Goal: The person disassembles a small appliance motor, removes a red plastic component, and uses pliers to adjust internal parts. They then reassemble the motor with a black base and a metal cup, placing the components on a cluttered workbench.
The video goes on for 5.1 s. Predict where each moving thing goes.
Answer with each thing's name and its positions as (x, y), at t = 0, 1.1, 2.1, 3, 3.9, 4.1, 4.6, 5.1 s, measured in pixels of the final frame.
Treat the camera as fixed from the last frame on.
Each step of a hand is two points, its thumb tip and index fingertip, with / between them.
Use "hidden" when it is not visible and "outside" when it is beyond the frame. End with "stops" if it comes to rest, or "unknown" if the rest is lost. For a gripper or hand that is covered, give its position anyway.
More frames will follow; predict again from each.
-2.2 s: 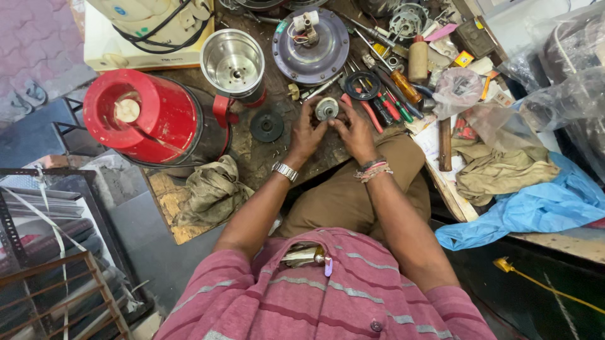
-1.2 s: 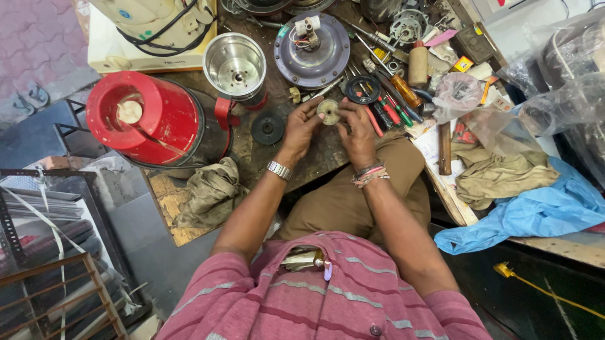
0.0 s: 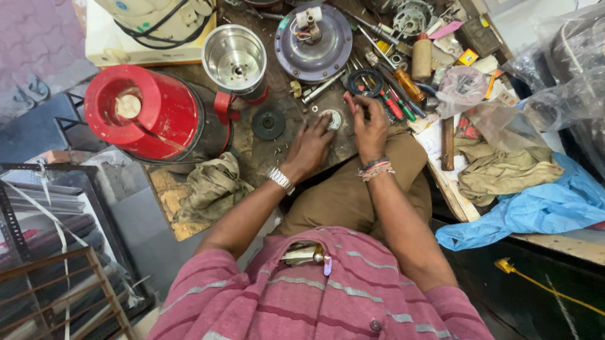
thin translucent plastic bag: (461, 88) (461, 88) (331, 122) (346, 124) (503, 97) (502, 97) (482, 111) (476, 117)
dark red plastic jar base ring: hidden hidden (337, 125) (375, 129) (322, 133) (312, 117) (311, 126) (319, 116)
left hand: (323, 145)/(333, 133) (328, 123)/(333, 119) (301, 114)/(307, 108) (318, 120)/(318, 117) (318, 131)/(315, 112) (309, 120)/(301, 106) (306, 130)/(306, 116) (307, 115)/(309, 99)
right hand: (357, 107)/(357, 100) (400, 109)/(408, 85) (367, 123)/(370, 125) (369, 133)/(364, 123) (468, 115)/(505, 96) (425, 120)/(468, 92) (438, 134)/(450, 114) (334, 133)/(335, 119)

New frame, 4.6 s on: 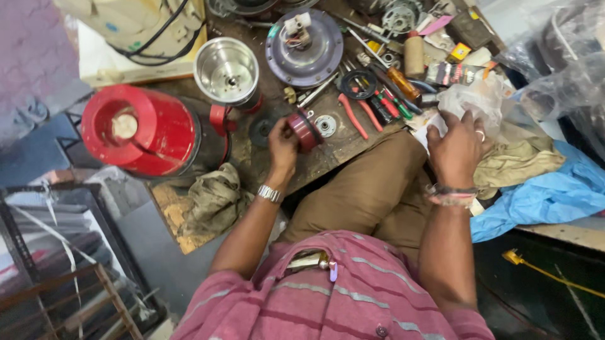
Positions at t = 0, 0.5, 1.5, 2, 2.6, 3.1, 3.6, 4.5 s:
dark red plastic jar base ring: (303, 130) (310, 120) (333, 109) (329, 105) (326, 109) (327, 127) (333, 129) (326, 125)
left hand: (299, 134)/(298, 120) (299, 119)/(299, 103) (306, 114)/(310, 110) (303, 109)/(316, 99) (314, 117)/(314, 99) (327, 138)/(316, 113) (344, 151)/(332, 105) (337, 139)/(326, 105)
right hand: (429, 131)/(440, 110) (326, 136)/(327, 122) (356, 113)/(346, 110) (345, 121)/(347, 110) (341, 122)/(349, 109) (337, 125)/(344, 113) (342, 127)/(345, 118) (337, 127)/(338, 117)

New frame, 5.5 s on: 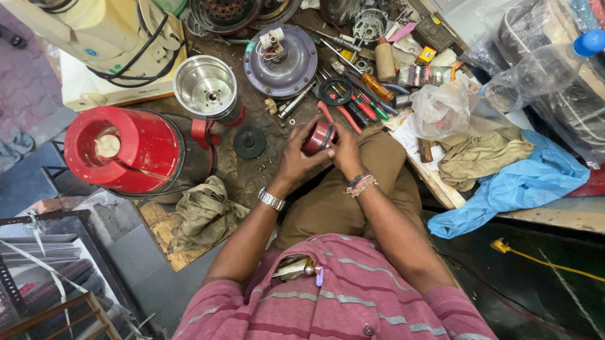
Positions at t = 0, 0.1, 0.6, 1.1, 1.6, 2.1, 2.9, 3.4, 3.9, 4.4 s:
dark red plastic jar base ring: (319, 138) (315, 135) (307, 135) (303, 136) (293, 132) (288, 121) (294, 121) (301, 121) (305, 120) (309, 119)
pink utility knife: (368, 110) (368, 110) (368, 110) (368, 110) (368, 110) (360, 109) (322, 130) (314, 127) stops
left hand: (331, 154)/(317, 116) (327, 148)/(312, 115) (315, 138)/(301, 117) (311, 139)/(302, 122) (290, 128)/(292, 116) (278, 119)/(285, 107) (288, 113)/(284, 102) (298, 111)/(298, 100) (304, 106)/(303, 98) (311, 108)/(310, 101)
right hand: (326, 140)/(327, 126) (322, 141)/(323, 127) (386, 123)/(390, 118) (379, 114)/(380, 109) (371, 110)/(380, 107) (359, 119)/(363, 109) (329, 133)/(324, 125) (320, 131)/(315, 119) (320, 129)/(317, 119) (320, 131)/(317, 124)

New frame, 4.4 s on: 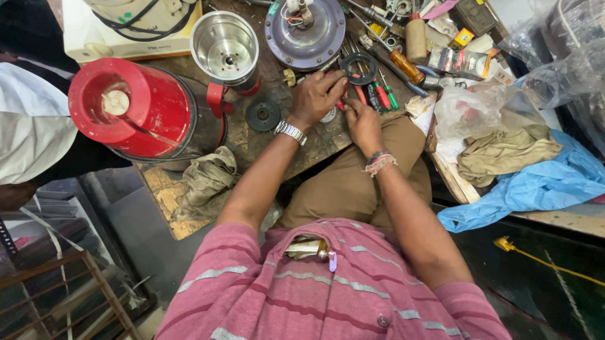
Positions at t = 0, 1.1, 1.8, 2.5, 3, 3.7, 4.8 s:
dark red plastic jar base ring: (339, 93) (339, 91) (345, 89) (350, 87) (346, 105) hidden (350, 86)
pink utility knife: (341, 106) (336, 106) (342, 103) (349, 100) (344, 110) (352, 96) (346, 98)
left hand: (343, 82)/(342, 74) (343, 73)/(343, 72) (348, 75)/(346, 78) (352, 69)/(351, 72) (356, 75)/(354, 76) (353, 73)/(353, 69) (351, 72)/(350, 69)
right hand: (347, 108)/(344, 100) (341, 116)/(339, 105) (341, 110)/(341, 104) (352, 97)/(350, 91) (356, 97)/(355, 90) (357, 98)/(359, 85) (350, 100)/(349, 93)

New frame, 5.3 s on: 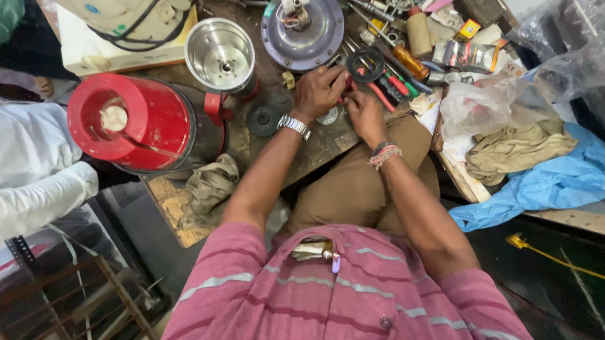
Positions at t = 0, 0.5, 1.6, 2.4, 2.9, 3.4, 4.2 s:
right hand: (347, 102)/(346, 99) (347, 102)/(345, 105) (349, 111)/(347, 102) (347, 119)/(346, 106) stops

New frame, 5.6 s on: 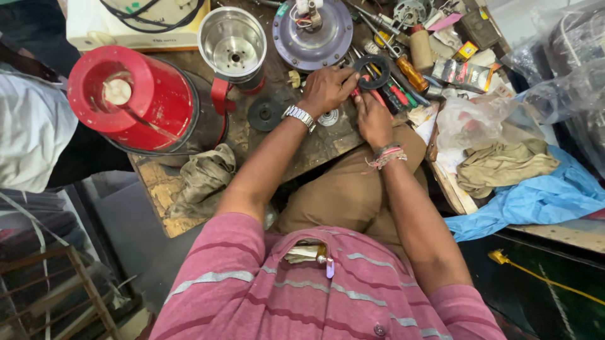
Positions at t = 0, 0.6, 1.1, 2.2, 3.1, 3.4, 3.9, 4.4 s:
pink utility knife: (355, 93) (350, 104) (346, 111) hidden hidden hidden (359, 97) hidden
right hand: (356, 100)/(358, 100) (349, 100)/(354, 101) (347, 104)/(349, 107) (356, 101)/(359, 99) (348, 113)/(350, 106) (350, 103)/(351, 105) (348, 111)/(346, 110) (353, 109)/(356, 104)

